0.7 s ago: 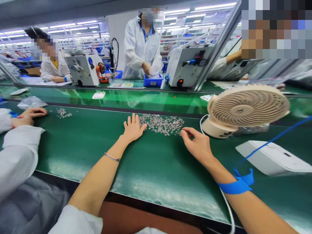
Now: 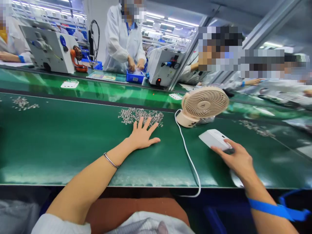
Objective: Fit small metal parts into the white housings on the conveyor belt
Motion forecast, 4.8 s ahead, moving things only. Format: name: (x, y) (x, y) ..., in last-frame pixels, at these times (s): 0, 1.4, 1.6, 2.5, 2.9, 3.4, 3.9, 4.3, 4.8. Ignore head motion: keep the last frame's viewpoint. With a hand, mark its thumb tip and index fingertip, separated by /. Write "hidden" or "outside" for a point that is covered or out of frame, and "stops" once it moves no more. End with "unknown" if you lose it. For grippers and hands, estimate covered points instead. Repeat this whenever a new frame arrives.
white plastic housing: (216, 140) (155, 149) (143, 141) (143, 141) (143, 141) (143, 141) (139, 142) stops
left hand: (160, 140)/(157, 123) (148, 136)/(152, 133) (148, 125)/(151, 122) (152, 127)/(153, 124) (157, 129)/(154, 132) (151, 125)/(147, 130) (139, 128)/(138, 134) (142, 130)/(139, 132) (142, 130)/(139, 132)
right hand: (211, 146)/(220, 140) (166, 118)/(163, 119) (163, 122)/(162, 122) (159, 127)/(159, 125) (158, 128)/(158, 126) (154, 128)/(153, 130) (147, 131)/(144, 134) (145, 131)/(142, 134) (152, 134)/(144, 134)

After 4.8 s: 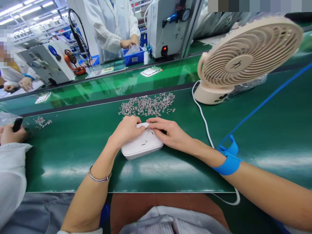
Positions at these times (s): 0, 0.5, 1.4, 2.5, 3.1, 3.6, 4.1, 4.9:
white plastic housing: (142, 142) (141, 142) (141, 142) (17, 151) stops
white plastic housing: hidden (282, 123) (282, 123) (285, 121) (214, 135) (154, 154) (164, 154) (159, 138)
left hand: (143, 127)/(142, 128) (143, 128)/(144, 126) (142, 129)/(145, 126) (117, 113)/(118, 112) (121, 110)/(124, 110) (148, 122)/(150, 122) (160, 142)/(158, 126) (154, 135)/(141, 122)
right hand: (155, 128)/(146, 131) (153, 131)/(144, 131) (148, 129)/(143, 125) (252, 126)/(295, 114) (216, 149)/(223, 132) (156, 131)/(154, 124) (160, 114)/(164, 117) (170, 120)/(170, 124)

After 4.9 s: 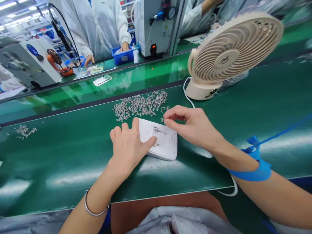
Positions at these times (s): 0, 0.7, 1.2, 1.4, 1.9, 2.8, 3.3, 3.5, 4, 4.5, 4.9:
white plastic housing: (156, 139) (147, 133) (147, 133) (147, 133) (148, 133) (147, 134) (89, 148) (53, 150) (41, 154) stops
white plastic housing: hidden (272, 100) (272, 100) (272, 100) (272, 100) (272, 100) (272, 100) (258, 96) (194, 140) (140, 146) (140, 144)
left hand: (151, 136)/(136, 123) (168, 150)/(151, 129) (169, 147)/(152, 126) (168, 146)/(154, 125) (168, 145)/(153, 125) (165, 144)/(152, 127) (105, 150)/(93, 137) (72, 149)/(58, 141) (149, 154)/(145, 138) (137, 134)/(145, 130) (137, 134)/(144, 129)
right hand: (166, 119)/(166, 124) (158, 121)/(155, 125) (158, 121)/(156, 125) (158, 121)/(155, 125) (164, 124)/(156, 126) (158, 124)/(155, 121) (205, 105)/(216, 92) (239, 100)/(271, 86) (188, 153)/(198, 135) (169, 110)/(164, 108) (161, 114)/(159, 116)

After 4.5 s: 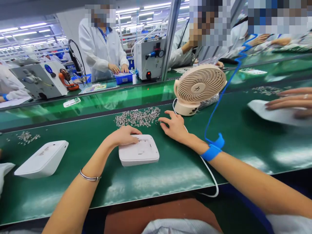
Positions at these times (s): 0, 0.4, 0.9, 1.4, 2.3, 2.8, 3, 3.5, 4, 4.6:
white plastic housing: (139, 150) (139, 149) (140, 149) (139, 149) (142, 150) (142, 150) (142, 150) (142, 152) (118, 154) (73, 150)
white plastic housing: (278, 112) (278, 112) (278, 112) (278, 112) (278, 112) (278, 112) (278, 112) (278, 112) (278, 112) (227, 123)
left hand: (136, 140)/(143, 138) (136, 141)/(142, 137) (137, 140)/(143, 138) (138, 140)/(143, 137) (142, 138)/(141, 139) (142, 139)/(141, 141) (142, 140)/(141, 141) (141, 140)/(141, 140) (115, 140)/(114, 137) (112, 134)/(107, 127)
right hand: (162, 122)/(158, 121) (156, 125)/(154, 127) (148, 137)/(145, 140) (148, 137)/(145, 141) (150, 137)/(148, 141) (154, 141)/(145, 143) (154, 143)/(145, 146) (148, 141)/(144, 138) (167, 120)/(166, 115) (215, 129)/(227, 121)

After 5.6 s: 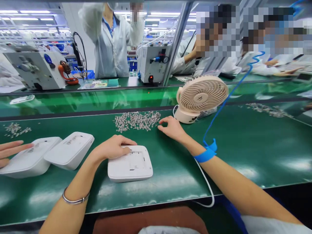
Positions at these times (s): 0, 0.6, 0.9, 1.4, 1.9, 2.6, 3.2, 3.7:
white plastic housing: (130, 163) (130, 159) (131, 159) (131, 158) (133, 158) (133, 157) (133, 157) (49, 148)
left hand: (128, 150)/(136, 147) (129, 148)/(135, 146) (129, 147)/(135, 147) (129, 148)/(135, 148) (132, 146)/(135, 145) (134, 148)/(135, 146) (133, 147)/(135, 145) (77, 136)/(77, 132)
right hand: (159, 126)/(158, 124) (140, 146)/(137, 151) (142, 146)/(138, 151) (141, 146)/(138, 150) (141, 146)/(138, 151) (146, 153)/(136, 151) (141, 147)/(138, 144) (146, 141)/(144, 142)

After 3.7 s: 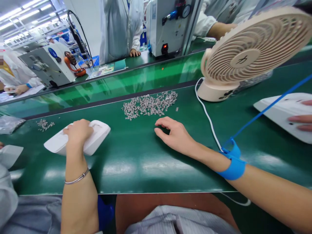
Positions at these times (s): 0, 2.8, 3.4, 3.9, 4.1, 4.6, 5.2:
white plastic housing: (66, 141) hidden (74, 138) stops
white plastic housing: (289, 116) (273, 105) (162, 152) (164, 144) (169, 139) (167, 133) (158, 137)
left hand: (89, 128)/(89, 124) (132, 122)/(126, 112) (159, 142)/(155, 122) (149, 129)/(144, 122) (152, 135)/(154, 135) (154, 137)/(157, 138) (159, 149)/(153, 128)
right hand: (157, 128)/(155, 129) (233, 112)/(227, 108) (201, 155)/(185, 156) (168, 132)/(162, 134) (159, 135)/(151, 139) (161, 136)/(153, 140) (169, 121)/(167, 126)

